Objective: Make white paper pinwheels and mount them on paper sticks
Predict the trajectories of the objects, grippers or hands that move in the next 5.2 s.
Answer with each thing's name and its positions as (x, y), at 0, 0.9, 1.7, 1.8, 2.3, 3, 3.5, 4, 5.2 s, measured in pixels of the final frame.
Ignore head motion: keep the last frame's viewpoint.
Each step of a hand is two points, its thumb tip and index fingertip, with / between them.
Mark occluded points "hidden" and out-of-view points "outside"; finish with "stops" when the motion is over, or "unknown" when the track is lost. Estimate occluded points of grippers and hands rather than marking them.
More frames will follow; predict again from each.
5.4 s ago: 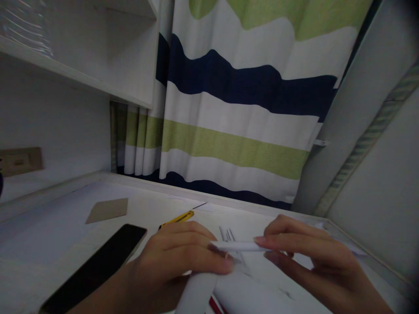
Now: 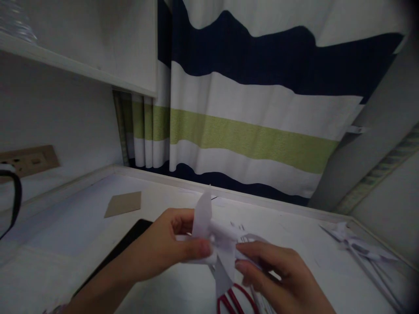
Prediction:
white paper pinwheel on a stick: (218, 242) (253, 167) (258, 173) (261, 174) (264, 170) (267, 170) (268, 176) (293, 184) (298, 195)
left hand: (214, 246)/(219, 233) (258, 223)/(258, 226) (252, 225)/(255, 228) (252, 226)/(255, 229) (253, 227)/(256, 229) (254, 229)/(256, 231) (256, 229)/(257, 233) (255, 227)/(258, 234) (238, 212)/(231, 202)
right hand: (243, 266)/(235, 249) (308, 192)/(318, 171) (331, 175)/(325, 154) (330, 162)/(328, 142) (296, 175)/(293, 170) (314, 164)/(309, 155) (287, 181)/(282, 179) (289, 190)/(275, 183) (301, 229)/(299, 225)

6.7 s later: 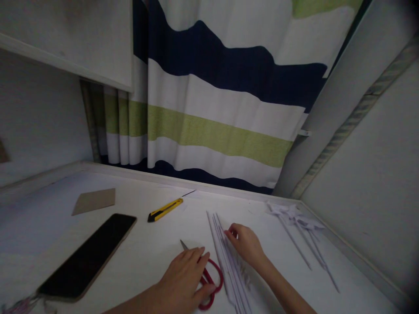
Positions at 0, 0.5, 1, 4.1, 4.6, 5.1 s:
red-handled scissors: (204, 272) (180, 262) (180, 262) (161, 271) stops
white paper sheet: (46, 212) (46, 212) (46, 212) hidden (75, 184) (121, 131)
left hand: (213, 288)/(213, 257) (166, 263)/(187, 246) (186, 284)/(190, 252) unknown
right hand: (228, 234)/(230, 232) (218, 245)/(222, 243) (223, 239)/(225, 238) unknown

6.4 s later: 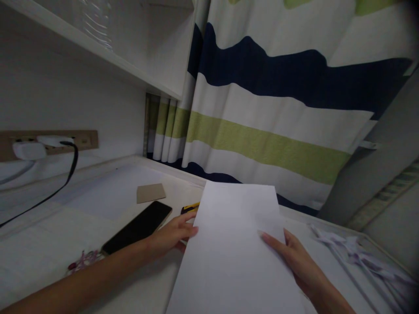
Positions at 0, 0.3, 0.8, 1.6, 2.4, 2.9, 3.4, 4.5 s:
white paper sheet: (236, 253) (232, 258) (218, 292) (217, 274) (269, 246) (250, 248) (255, 252) (251, 254)
left hand: (201, 227)/(205, 216) (196, 237)/(200, 220) (189, 231)/(195, 227) (204, 224)/(206, 202) (236, 196)/(238, 181) (234, 200)/(243, 188) (233, 202)/(240, 190) (231, 202)/(236, 190)
right hand: (264, 232)/(258, 228) (271, 262)/(262, 247) (269, 281)/(260, 278) (278, 239)/(264, 223) (292, 219)/(290, 207) (276, 228)/(279, 213) (274, 236)/(279, 224) (272, 233)/(275, 222)

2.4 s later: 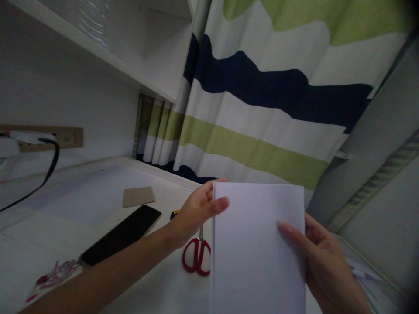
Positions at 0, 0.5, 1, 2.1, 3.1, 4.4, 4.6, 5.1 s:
white paper sheet: (258, 249) (240, 251) (245, 254) (241, 257) (243, 258) (237, 260) (237, 258) (207, 283)
left hand: (228, 199)/(230, 185) (227, 203)/(235, 192) (225, 206)/(232, 194) (223, 205)/(228, 194) (222, 205)/(227, 194) (231, 211)/(222, 200) (213, 188)/(213, 185) (190, 251)/(181, 262)
right hand: (279, 222)/(277, 210) (264, 231)/(267, 217) (262, 238)/(267, 227) (261, 236)/(264, 225) (260, 233)/(263, 226) (252, 234)/(256, 225) (252, 234)/(254, 225) (243, 264)/(231, 229)

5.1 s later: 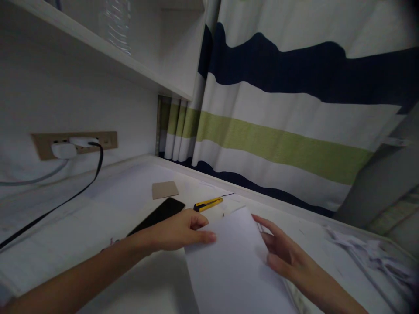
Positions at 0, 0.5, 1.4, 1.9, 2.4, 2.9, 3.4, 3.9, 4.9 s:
white paper sheet: (236, 266) (213, 286) (234, 271) (211, 273) (197, 266) (202, 260) (209, 265) (211, 276) (214, 281)
left hand: (218, 237)/(210, 246) (180, 213)/(184, 239) (205, 240)/(210, 229) (197, 221)/(206, 229) (199, 227)/(205, 223) (198, 220)/(204, 213) (199, 227)/(205, 214) (201, 232)/(206, 220) (201, 231)/(208, 228)
right hand: (271, 253)/(255, 220) (257, 313)/(253, 270) (266, 240)/(259, 223) (237, 289)/(217, 271) (213, 307)/(209, 272) (197, 219)/(199, 206) (206, 226)/(204, 218) (208, 230)/(205, 221) (210, 227)/(209, 219)

